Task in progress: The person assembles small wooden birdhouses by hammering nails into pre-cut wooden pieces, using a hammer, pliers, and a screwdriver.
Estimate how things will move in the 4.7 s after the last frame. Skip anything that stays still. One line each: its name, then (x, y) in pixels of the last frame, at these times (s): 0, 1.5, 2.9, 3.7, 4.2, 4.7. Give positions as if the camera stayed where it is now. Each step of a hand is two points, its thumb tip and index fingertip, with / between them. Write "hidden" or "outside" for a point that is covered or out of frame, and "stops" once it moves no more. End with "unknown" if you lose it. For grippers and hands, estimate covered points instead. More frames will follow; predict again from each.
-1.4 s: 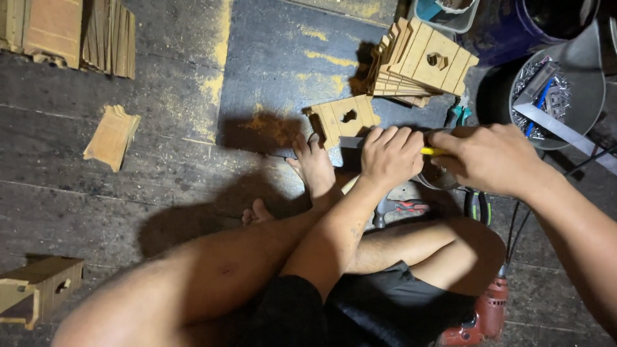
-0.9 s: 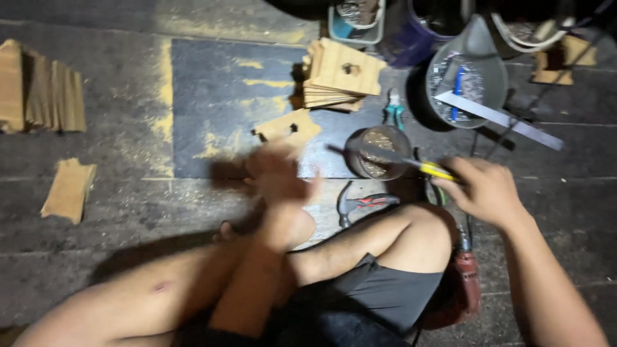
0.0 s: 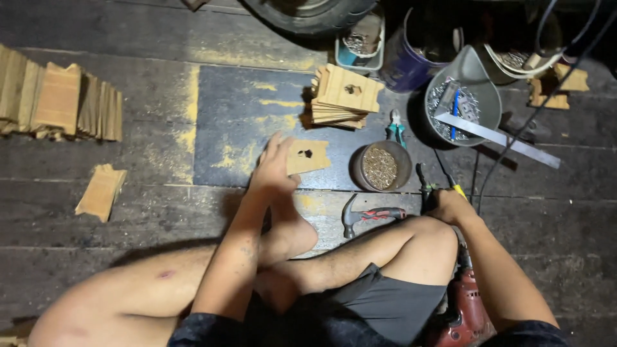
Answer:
green and black pliers: (426, 190) (306, 193) (393, 174) stops
left hand: (298, 177)/(293, 140) (290, 181)/(284, 144) (283, 176)/(288, 141) (286, 176)/(290, 134) (281, 176)/(282, 163) (287, 169)/(292, 131)
right hand: (423, 215)/(431, 205) (315, 228)/(322, 218) (400, 182)/(403, 166) (372, 172)/(373, 168) (380, 170)/(382, 166) (379, 170)/(383, 162)

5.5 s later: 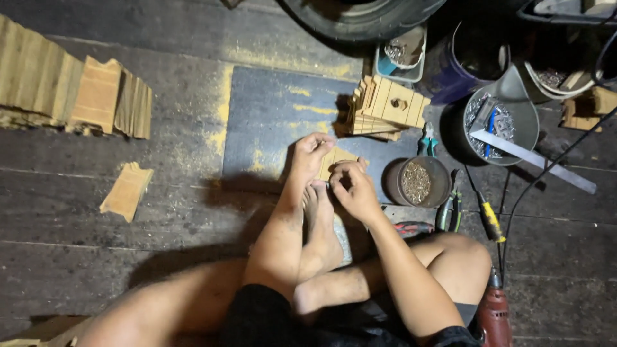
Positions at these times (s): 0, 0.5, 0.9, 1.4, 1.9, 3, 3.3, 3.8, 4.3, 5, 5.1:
partly assembled wooden birdhouse: (338, 161) (339, 162) (340, 161) (343, 162) (341, 159) (340, 153) stops
claw hammer with red and black handle: (408, 228) (408, 228) (408, 228) (397, 230) (382, 228) (367, 191) (363, 192) (359, 191) (357, 197) (345, 199) (352, 188)
left hand: (332, 144)/(333, 138) (331, 146)/(332, 142) (329, 146)/(331, 141) (327, 144)/(330, 138) (326, 141)/(329, 136) (324, 137)/(324, 135) (324, 137)/(324, 133) (325, 134)/(323, 129) (324, 137)/(323, 133) stops
right hand: (332, 180)/(335, 177) (331, 177)/(333, 172) (326, 178)/(328, 164) (410, 230)/(407, 222) (388, 242)/(392, 226) (357, 212)/(363, 194) (354, 211)/(359, 194) (352, 209)/(355, 198) (352, 215)/(354, 207) (345, 213)/(346, 195) (350, 211)/(352, 191)

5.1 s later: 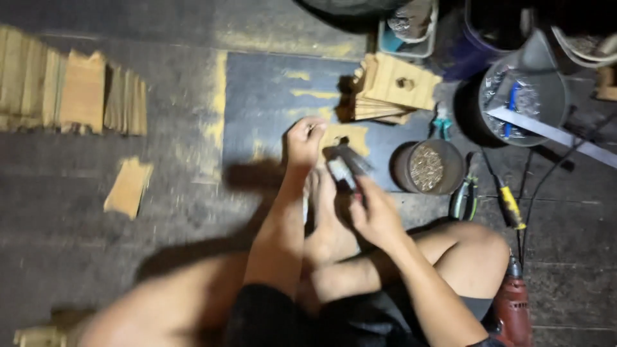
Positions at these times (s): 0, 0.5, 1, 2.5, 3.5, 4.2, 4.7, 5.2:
partly assembled wooden birdhouse: (343, 140) (339, 138) (339, 140) (334, 153) (331, 155) (327, 146) (324, 155) (325, 154)
claw hammer with red and black handle: (355, 177) (365, 180) (389, 231) (370, 253) stops
left hand: (324, 125)/(322, 121) (321, 123)/(319, 123) (324, 127)/(316, 115) (331, 171)/(333, 157) (345, 171)/(334, 154) (324, 171)/(317, 157) (299, 163)/(301, 148) (299, 163)/(296, 149)
right hand: (353, 202)/(355, 179) (357, 199)/(364, 187) (381, 244)/(386, 208) (344, 179)/(357, 157) (350, 171)/(359, 167) (436, 168)/(445, 152) (423, 167)/(425, 166) (422, 172)/(423, 158)

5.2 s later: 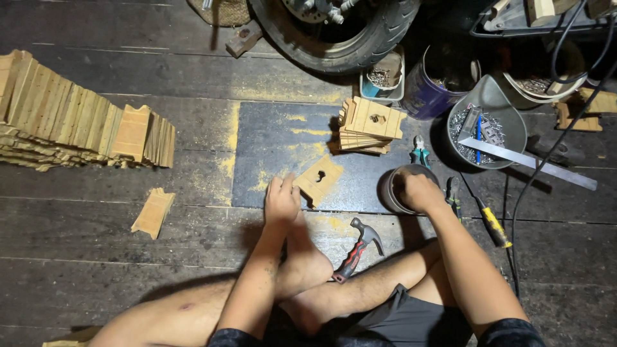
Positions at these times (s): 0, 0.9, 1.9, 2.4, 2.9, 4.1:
partly assembled wooden birdhouse: (317, 179) (318, 178) (301, 186) (305, 181) (305, 181) (318, 189)
notched wooden side panel: (153, 213) (153, 213) (153, 213) (157, 207) (337, 222) (338, 186)
left hand: (296, 188)/(293, 176) (296, 184)/(294, 180) (293, 162)/(280, 146) (157, 221)/(146, 203) (338, 224)/(314, 200) (327, 213)/(302, 175)
right hand: (402, 191)/(403, 181) (418, 195)/(418, 188) (404, 199)/(407, 180) (319, 213)/(328, 180) (345, 232)/(344, 224) (344, 198)/(352, 174)

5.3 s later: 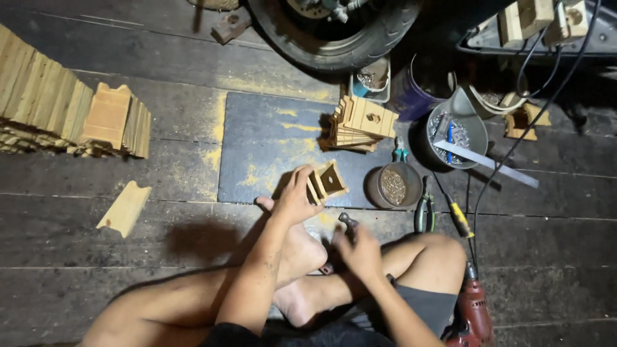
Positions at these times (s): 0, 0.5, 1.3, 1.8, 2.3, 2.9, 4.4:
partly assembled wooden birdhouse: (326, 183) (322, 185) (322, 182) (322, 178) (325, 180) (326, 177) (310, 174)
claw hammer with red and black handle: (348, 236) (373, 240) (351, 199) (350, 195) (347, 200) (354, 199) (355, 231)
left hand: (319, 208)/(312, 171) (324, 209)/(311, 169) (316, 210)/(312, 171) (317, 205)/(311, 171) (318, 208)/(312, 170) (323, 204)/(314, 167) (320, 192)/(308, 157)
right hand: (338, 235)/(352, 226) (374, 242)/(380, 247) (353, 216)/(347, 204) (351, 218)/(345, 205) (350, 218)/(346, 207) (355, 220)/(353, 203) (395, 186)/(396, 188)

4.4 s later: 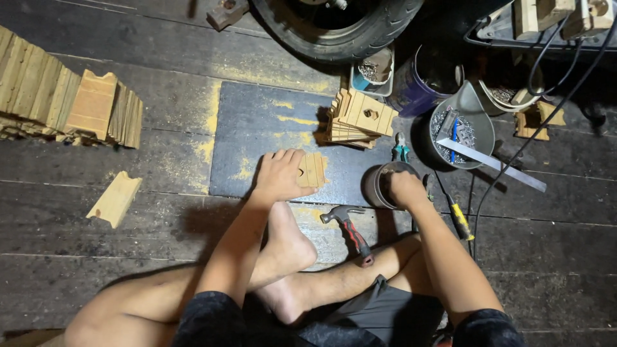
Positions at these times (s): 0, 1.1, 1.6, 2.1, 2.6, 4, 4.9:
claw hammer with red and black handle: (351, 230) (351, 230) (351, 230) (351, 230) (345, 225) (341, 204) (337, 205)
left hand: (314, 190)/(304, 153) (309, 191)/(306, 152) (309, 190)/(306, 152) (308, 191)/(306, 153) (318, 193)/(307, 152) (306, 178)/(303, 158) (304, 181)/(302, 157)
right hand: (395, 187)/(397, 189) (349, 183)/(353, 177) (322, 185)/(324, 180) (316, 190)/(314, 173) (343, 245)/(349, 238) (340, 222)/(341, 209) (341, 223)/(339, 210)

